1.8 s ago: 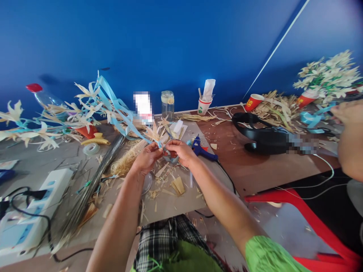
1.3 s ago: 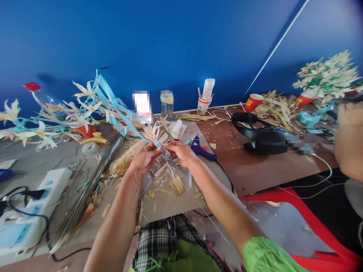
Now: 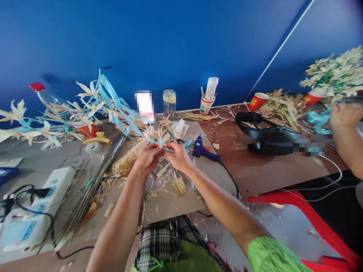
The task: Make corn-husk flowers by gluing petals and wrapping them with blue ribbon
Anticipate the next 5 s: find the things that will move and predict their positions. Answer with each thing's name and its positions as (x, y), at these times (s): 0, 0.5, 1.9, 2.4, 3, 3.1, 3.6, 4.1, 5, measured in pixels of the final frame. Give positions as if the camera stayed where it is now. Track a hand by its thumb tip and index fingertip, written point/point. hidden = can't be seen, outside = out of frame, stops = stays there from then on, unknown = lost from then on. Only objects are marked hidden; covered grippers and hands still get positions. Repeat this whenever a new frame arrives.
corn-husk flower sprig with blue ribbon: (158, 138) (160, 136) (161, 136) (165, 135) (168, 135) (169, 135) (170, 135) (165, 136) (162, 136)
left hand: (164, 147)/(161, 148) (161, 147)/(163, 147) (168, 148)/(163, 150) (166, 147)/(161, 148) (173, 149)/(169, 149) (173, 150)/(169, 151) (171, 146)/(169, 149) (169, 147)/(166, 146) (167, 145)/(164, 146)
right hand: (164, 152)/(164, 153) (163, 151)/(164, 150) (165, 151)/(164, 153) (168, 150)/(166, 148) (168, 143)/(170, 147) (168, 143)/(170, 148) (168, 142)/(170, 144) (168, 142)/(169, 144) (166, 146)/(167, 147)

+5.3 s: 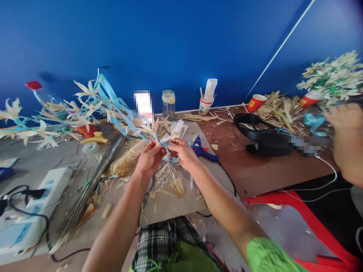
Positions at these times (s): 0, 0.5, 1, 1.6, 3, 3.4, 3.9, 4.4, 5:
left hand: (162, 144)/(159, 145) (161, 143)/(158, 144) (162, 144)/(158, 147) (162, 144)/(159, 146) (163, 147)/(167, 146) (163, 149)/(168, 148) (159, 146)/(160, 148) (160, 145)/(159, 146) (161, 145)/(164, 145)
right hand: (167, 146)/(167, 145) (167, 142)/(169, 148) (163, 146)/(165, 153) (160, 148)/(163, 151) (165, 151)/(168, 153) (164, 155)/(173, 156) (161, 151)/(166, 153) (162, 152)/(166, 154) (165, 150)/(166, 152)

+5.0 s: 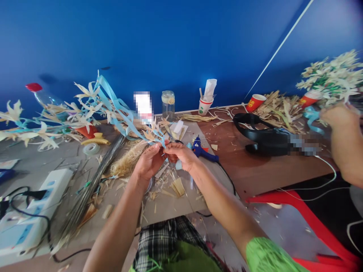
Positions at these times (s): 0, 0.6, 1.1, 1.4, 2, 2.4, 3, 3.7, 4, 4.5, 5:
left hand: (161, 145)/(164, 146) (164, 147)/(162, 148) (163, 145)/(161, 147) (158, 142)/(156, 141) (156, 143)/(154, 144) (158, 143)/(156, 142) (156, 142)/(155, 139) (156, 143)/(154, 146) (157, 143)/(155, 145) (156, 143)/(153, 142) (163, 146)/(161, 142)

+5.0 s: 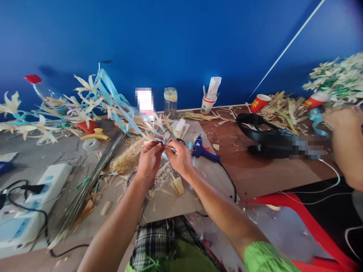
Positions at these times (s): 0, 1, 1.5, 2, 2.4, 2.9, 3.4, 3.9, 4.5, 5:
corn-husk flower sprig with blue ribbon: (160, 133) (157, 134) (156, 135) (156, 136) (156, 137) (157, 137) (160, 135) (165, 136) (166, 136) (170, 139)
left hand: (164, 145)/(162, 140) (165, 143)/(164, 144) (163, 142)/(161, 145) (162, 143)/(159, 145) (162, 143)/(159, 145) (162, 144)/(159, 145) (163, 145)/(160, 147) (169, 150)/(166, 150) (171, 153)/(171, 152) (173, 154)/(172, 153)
right hand: (169, 149)/(166, 152) (165, 150)/(163, 153) (163, 150)/(160, 152) (165, 147)/(167, 153) (164, 146)/(167, 153) (165, 149)/(168, 154) (177, 137)/(175, 136) (213, 140)/(209, 141) (173, 149)/(172, 147) (171, 148)/(173, 148)

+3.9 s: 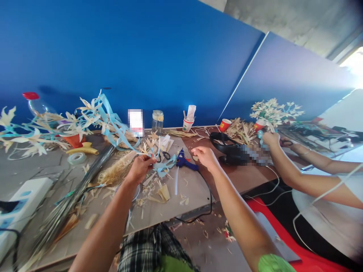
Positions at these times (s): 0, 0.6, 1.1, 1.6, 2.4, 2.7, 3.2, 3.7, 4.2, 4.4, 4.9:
blue hot glue gun: (183, 160) (183, 160) (183, 160) (183, 160) (183, 160) (181, 160) (186, 156) (202, 156) (187, 157) (182, 156) (219, 141)
right hand: (192, 152)/(189, 153) (161, 159)/(160, 157) (160, 158)/(161, 158) (160, 158)/(160, 160) (175, 154)/(174, 153) (186, 164)/(188, 158) (188, 160)/(187, 159) (200, 164)/(203, 163) (186, 161)/(187, 161) (182, 156)/(181, 151) (210, 142)/(212, 142)

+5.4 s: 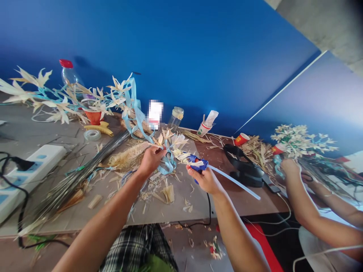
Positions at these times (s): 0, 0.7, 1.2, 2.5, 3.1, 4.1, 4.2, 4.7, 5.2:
corn-husk flower sprig with blue ribbon: (169, 143) (167, 143) (168, 143) (168, 143) (168, 143) (171, 143) (172, 144) (176, 147) (178, 148)
left hand: (167, 152)/(165, 155) (166, 152)/(167, 152) (166, 152)/(167, 153) (166, 152)/(168, 152) (167, 151)/(168, 153) (170, 152)/(169, 153) (171, 152)/(169, 154) (176, 158)/(173, 161) (178, 161)/(177, 162)
right hand: (188, 170)/(186, 170) (185, 165)/(187, 170) (185, 166)/(187, 169) (187, 165)/(189, 168) (187, 166)/(189, 170) (194, 175)/(195, 164) (198, 169)/(197, 162) (179, 157)/(174, 156) (179, 156)/(177, 158)

